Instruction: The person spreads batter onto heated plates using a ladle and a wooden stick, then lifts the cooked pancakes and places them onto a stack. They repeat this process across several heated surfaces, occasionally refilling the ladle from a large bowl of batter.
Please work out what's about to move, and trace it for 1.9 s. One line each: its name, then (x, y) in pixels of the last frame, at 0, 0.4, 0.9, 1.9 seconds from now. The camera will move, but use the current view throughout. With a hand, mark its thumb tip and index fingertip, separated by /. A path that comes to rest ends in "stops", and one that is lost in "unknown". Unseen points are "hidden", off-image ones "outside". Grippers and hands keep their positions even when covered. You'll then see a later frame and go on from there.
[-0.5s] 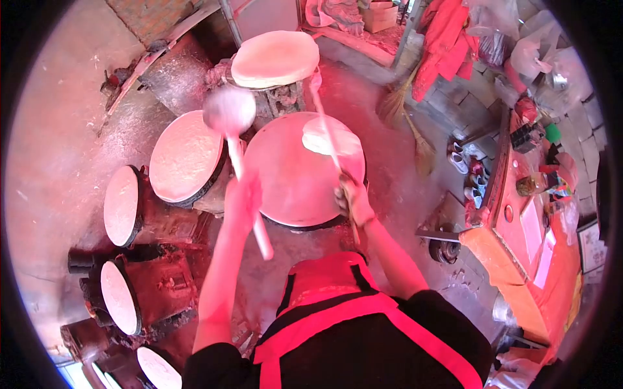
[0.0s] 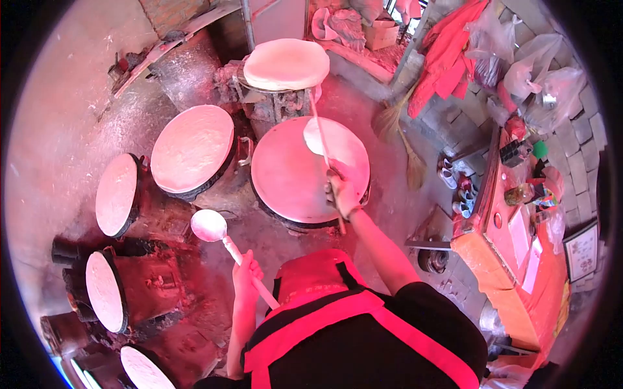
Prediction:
long-handled ladle: (232, 249) (233, 263) (255, 271) (302, 282)
wooden spreading stick: (327, 161) (336, 173) (363, 166) (354, 147)
left hand: (249, 252)/(249, 258) (250, 267)/(252, 268) (274, 270)/(272, 266) (322, 275)/(311, 271)
right hand: (331, 175)/(330, 169) (335, 186)/(336, 177) (363, 180)/(361, 173) (371, 158)/(361, 159)

